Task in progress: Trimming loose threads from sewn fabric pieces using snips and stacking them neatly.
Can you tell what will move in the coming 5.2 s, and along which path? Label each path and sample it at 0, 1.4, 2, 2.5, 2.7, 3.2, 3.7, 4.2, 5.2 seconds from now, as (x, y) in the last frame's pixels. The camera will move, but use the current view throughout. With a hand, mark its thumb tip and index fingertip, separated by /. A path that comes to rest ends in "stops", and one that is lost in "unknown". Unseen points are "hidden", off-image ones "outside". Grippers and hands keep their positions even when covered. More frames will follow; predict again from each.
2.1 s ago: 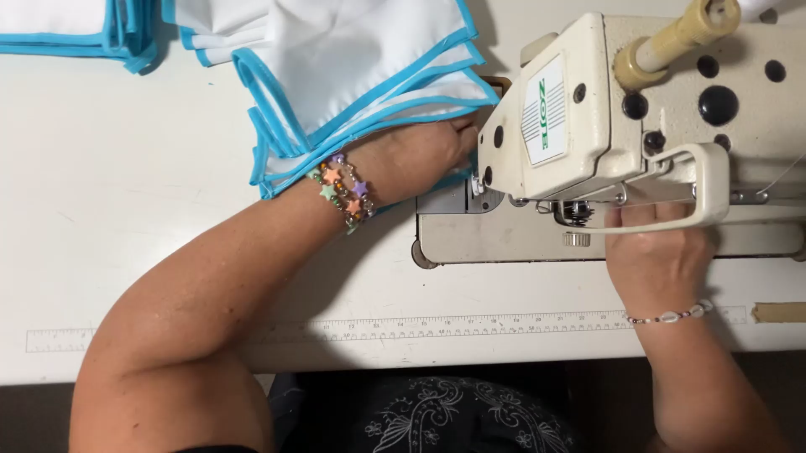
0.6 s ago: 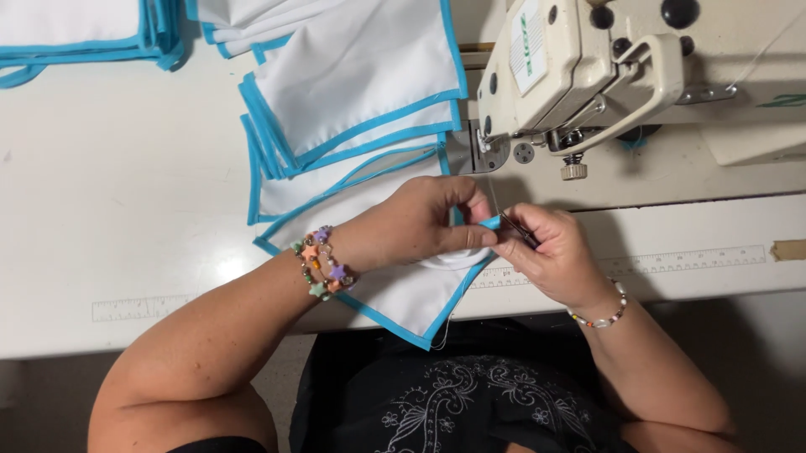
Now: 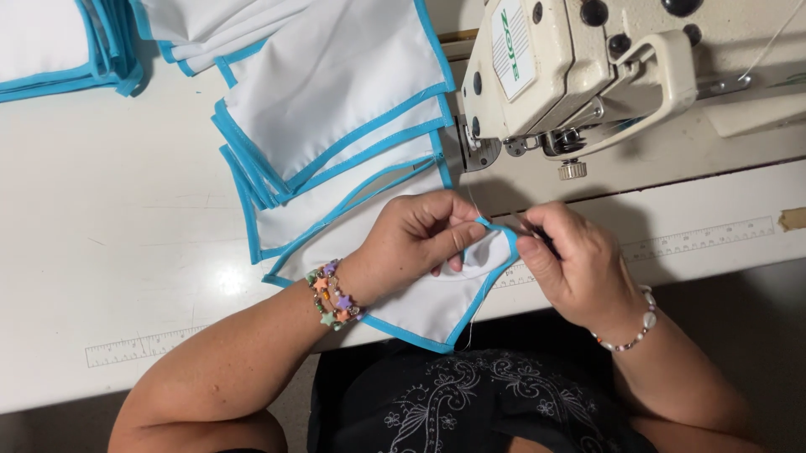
thread snips with dark blue handle: (531, 230) (502, 255) (507, 265) (558, 246) (561, 206) (531, 288) (535, 283) (523, 285) (488, 263)
white fabric square with blue trim: (403, 262) (390, 260) (394, 256) (404, 260) (427, 224) (419, 209) (424, 204) (436, 208) (434, 216)
left hand: (480, 234)/(481, 227) (483, 254)/(483, 252) (490, 264)/(482, 264) (495, 234)/(500, 223) (503, 352)/(493, 330) (465, 305)/(473, 250) (486, 279)/(469, 274) (474, 249)/(476, 243) (469, 262)/(470, 267)
right hand: (520, 240)/(523, 223) (495, 262)/(506, 259) (503, 271)/(515, 275) (509, 255)/(531, 223) (521, 201)/(559, 191) (512, 275)/(510, 264) (506, 268)/(520, 275) (512, 299)/(525, 273) (486, 278)/(493, 261)

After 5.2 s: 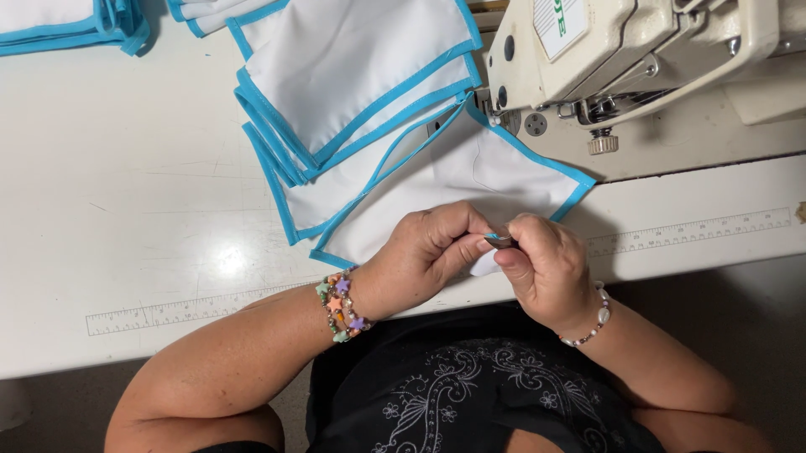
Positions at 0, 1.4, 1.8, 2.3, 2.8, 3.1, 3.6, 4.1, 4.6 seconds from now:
thread snips with dark blue handle: (502, 242) (529, 252) (518, 260) (627, 160) (620, 170) (575, 234) (535, 225) (527, 221) (617, 193)
white fabric square with blue trim: (453, 189) (447, 276) (456, 270) (444, 266) (447, 277) stops
left hand: (488, 237)/(487, 242) (490, 263)/(484, 256) (467, 265)/(476, 237) (448, 267)/(475, 241) (509, 214)/(505, 221) (529, 207)/(507, 212) (515, 202)/(510, 209) (521, 203)/(509, 206) (524, 183)/(508, 185)
right hand: (501, 256)/(507, 241) (510, 255)/(529, 241) (510, 262)/(505, 241) (617, 155)/(632, 152) (599, 169)/(620, 154) (559, 242)/(568, 228) (525, 236)/(549, 227) (519, 231)/(557, 234) (585, 211)/(616, 183)

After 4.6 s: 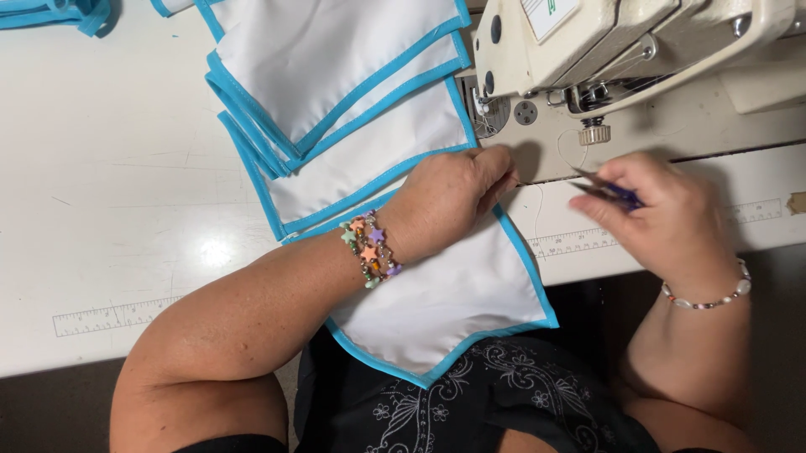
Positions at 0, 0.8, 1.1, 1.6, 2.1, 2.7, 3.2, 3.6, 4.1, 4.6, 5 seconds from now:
thread snips with dark blue handle: (607, 190) (592, 171) (537, 196) (501, 193) (502, 194) (518, 218) (570, 208) (577, 198) (619, 171) (643, 137) (570, 167)
white fabric square with blue trim: (431, 274) (401, 272) (405, 280) (399, 281) (401, 283) (416, 300) (442, 283) (449, 281) (482, 260) (506, 245) (506, 225)
left hand: (512, 181)/(495, 182) (496, 291)/(512, 276) (495, 295)/(515, 264) (483, 300)/(511, 270) (480, 300)/(512, 272) (476, 266)/(487, 257) (455, 199)/(438, 215) (367, 117)/(380, 139) (300, 122)/(293, 119) (395, 166)/(388, 170) (403, 164)/(373, 167)
right hand: (575, 209)/(606, 180) (561, 173)/(589, 155) (525, 206)/(547, 203) (497, 205)/(544, 208) (501, 202)/(545, 198) (516, 223)/(508, 214) (529, 224)/(546, 196) (546, 213)/(559, 178) (586, 184)/(615, 151) (604, 134)/(630, 100) (545, 162)/(564, 135)

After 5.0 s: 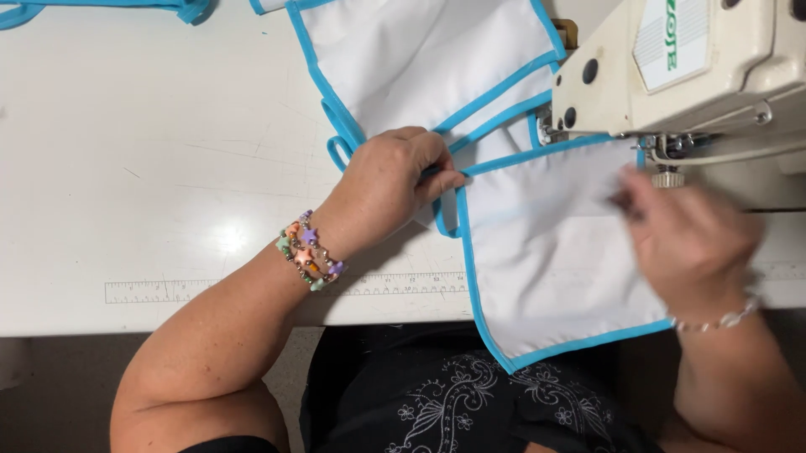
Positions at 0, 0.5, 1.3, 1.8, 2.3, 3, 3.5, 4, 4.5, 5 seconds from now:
thread snips with dark blue handle: (625, 203) (479, 189) (534, 179) (501, 192) (492, 197) (473, 196) (614, 243) (661, 306) (670, 268) (671, 227)
white fabric square with blue trim: (560, 249) (546, 254) (540, 267) (537, 264) (534, 264) (534, 264) (532, 256) (535, 259) (542, 246) (535, 222)
left hand: (466, 179)/(437, 178) (445, 175)/(432, 183) (454, 179)/(455, 161) (468, 197)/(457, 188) (466, 201)/(453, 191) (465, 203)/(454, 193) (453, 156)/(452, 170) (477, 305)/(464, 316) (471, 268)/(446, 275) (460, 227)/(441, 177)
right hand: (600, 195)/(622, 172) (470, 204)/(518, 202) (491, 205)/(519, 184) (487, 210)/(499, 184) (486, 211)/(515, 192) (482, 196)/(507, 211) (593, 248)/(597, 237) (658, 287)/(634, 289) (647, 275)/(643, 261) (632, 227)/(676, 211)

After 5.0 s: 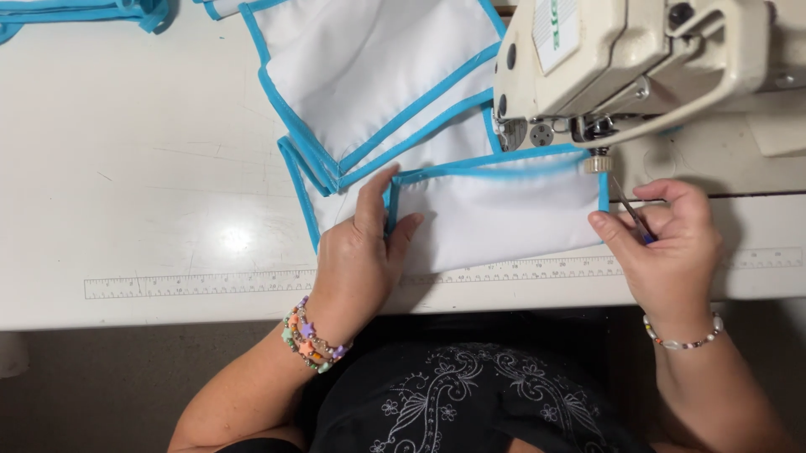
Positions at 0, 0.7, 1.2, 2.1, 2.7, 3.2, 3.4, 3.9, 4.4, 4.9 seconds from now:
thread snips with dark blue handle: (635, 215) (608, 217) (442, 175) (409, 192) (407, 196) (417, 203) (412, 205) (431, 180) (573, 210) (600, 206)
white fabric square with blue trim: (499, 214) (494, 214) (497, 207) (495, 202) (497, 203) (495, 201) (495, 200) (496, 198) (494, 207) (503, 229)
left hand: (415, 220)/(391, 170) (407, 205)/(389, 182) (415, 209)/(378, 204) (388, 201)/(373, 206) (384, 209)/(378, 213) (374, 203)/(375, 206) (377, 201)/(378, 205) (432, 293)/(426, 293) (441, 290)/(437, 253) (411, 231)/(406, 183)
right hand: (597, 216)/(639, 198) (585, 214)/(612, 200) (429, 186)/(440, 173) (412, 203)/(441, 196) (415, 200)/(440, 199) (413, 214)/(451, 206) (411, 214)/(449, 210) (423, 197)/(454, 186) (579, 208)/(572, 197) (575, 203)/(604, 200)

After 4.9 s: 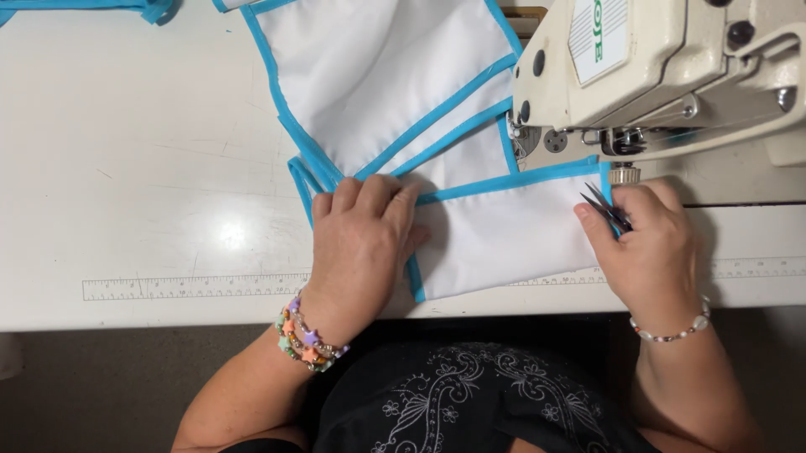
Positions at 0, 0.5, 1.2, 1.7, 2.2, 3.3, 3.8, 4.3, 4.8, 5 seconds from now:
thread snips with dark blue handle: (608, 211) (624, 225) (417, 221) (434, 252) (447, 247) (455, 255) (387, 310) (371, 308) (363, 314) (368, 330)
white fabric square with blue trim: (510, 233) (513, 253) (261, 216) (179, 158) (185, 171) stops
left hand: (418, 234)/(415, 186) (426, 263)/(433, 250) (137, 275)/(134, 258) (150, 233)/(120, 221) (339, 296)/(333, 295) (325, 285)/(330, 290) (321, 309)/(334, 280) (327, 312)/(327, 310) (320, 310)/(323, 314) (321, 314)/(318, 319)
right hand: (583, 208)/(612, 205) (581, 219)/(623, 191) (409, 209)/(399, 191) (427, 245)/(425, 224) (434, 237)/(433, 220) (435, 257)/(440, 231) (375, 321)/(414, 307) (360, 316)/(404, 305) (357, 319)/(395, 314) (354, 350)/(400, 321)

